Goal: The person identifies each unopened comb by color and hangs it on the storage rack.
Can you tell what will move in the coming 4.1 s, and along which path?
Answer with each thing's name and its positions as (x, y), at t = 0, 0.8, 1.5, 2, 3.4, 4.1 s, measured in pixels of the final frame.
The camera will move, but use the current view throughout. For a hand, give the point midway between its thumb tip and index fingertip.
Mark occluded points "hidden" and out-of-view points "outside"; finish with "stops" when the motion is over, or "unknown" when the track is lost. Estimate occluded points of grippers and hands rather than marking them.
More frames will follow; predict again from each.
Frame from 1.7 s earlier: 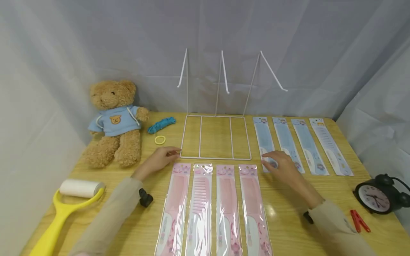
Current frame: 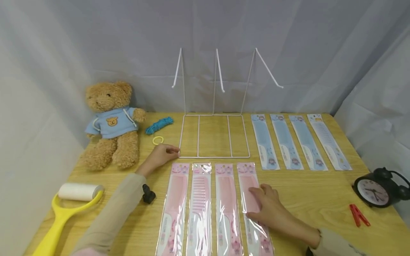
pink fine-tooth comb in packet: (254, 209) (254, 208) (254, 207) (255, 204) (201, 143) (183, 131)
right hand: (240, 198) (241, 200) (241, 196) (247, 192) (200, 145) (184, 133)

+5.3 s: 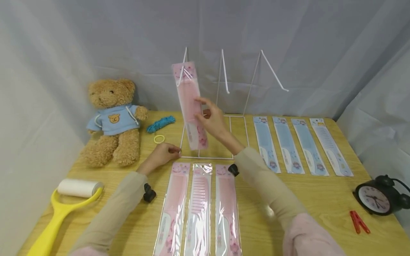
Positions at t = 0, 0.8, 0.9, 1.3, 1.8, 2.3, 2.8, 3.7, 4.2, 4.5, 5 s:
pink fine-tooth comb in packet: (191, 108) (191, 94) (191, 94) (186, 90) stops
right hand: (191, 108) (188, 99) (189, 99) (192, 101) (201, 110) (214, 133) (222, 159) (218, 192) (214, 196) stops

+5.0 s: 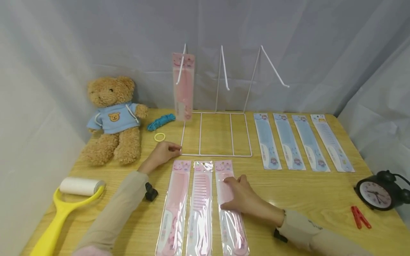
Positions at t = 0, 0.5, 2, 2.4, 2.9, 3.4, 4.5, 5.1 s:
pink fine-tooth comb in packet: (230, 206) (230, 205) (219, 168) (199, 149) (186, 135) (186, 129) (187, 109) (187, 103)
right hand: (217, 192) (219, 191) (216, 158) (199, 142) (186, 128) (186, 123) (186, 103) (186, 101)

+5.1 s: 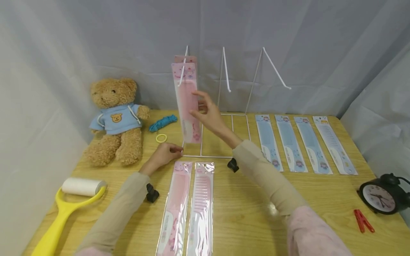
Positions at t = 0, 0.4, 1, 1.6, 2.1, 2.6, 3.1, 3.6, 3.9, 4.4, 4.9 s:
pink fine-tooth comb in packet: (189, 105) (190, 100) (186, 95) stops
pink wide-tooth comb in packet: (202, 208) (202, 208) (202, 208) (202, 208) (202, 208) (202, 208) (202, 208) (202, 208) (202, 208) (207, 205) (209, 201)
right hand: (188, 103) (188, 105) (193, 110) (203, 126) (206, 151) (204, 172) (197, 187) (190, 191) (189, 192) (194, 192) (197, 188)

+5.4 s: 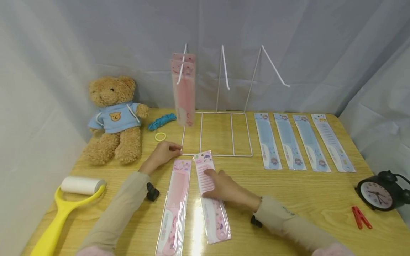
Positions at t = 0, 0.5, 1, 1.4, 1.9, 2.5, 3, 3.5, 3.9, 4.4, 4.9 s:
pink wide-tooth comb in packet: (211, 195) (211, 194) (211, 181) (204, 163) (194, 149) (187, 136) (185, 131) (186, 123) (186, 116) (184, 108) (184, 106)
right hand: (199, 181) (203, 177) (206, 167) (202, 154) (194, 142) (188, 131) (186, 127) (186, 120) (186, 115) (184, 116) (189, 123)

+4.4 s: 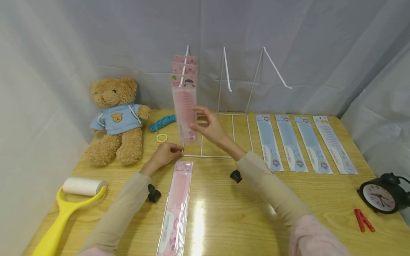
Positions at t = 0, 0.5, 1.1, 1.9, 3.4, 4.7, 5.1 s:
pink fine-tooth comb in packet: (177, 208) (177, 208) (177, 208) (177, 208) (184, 207) (183, 207) (194, 204)
right hand: (186, 117) (190, 124) (191, 152) (176, 187) (175, 193) (174, 187) (180, 187)

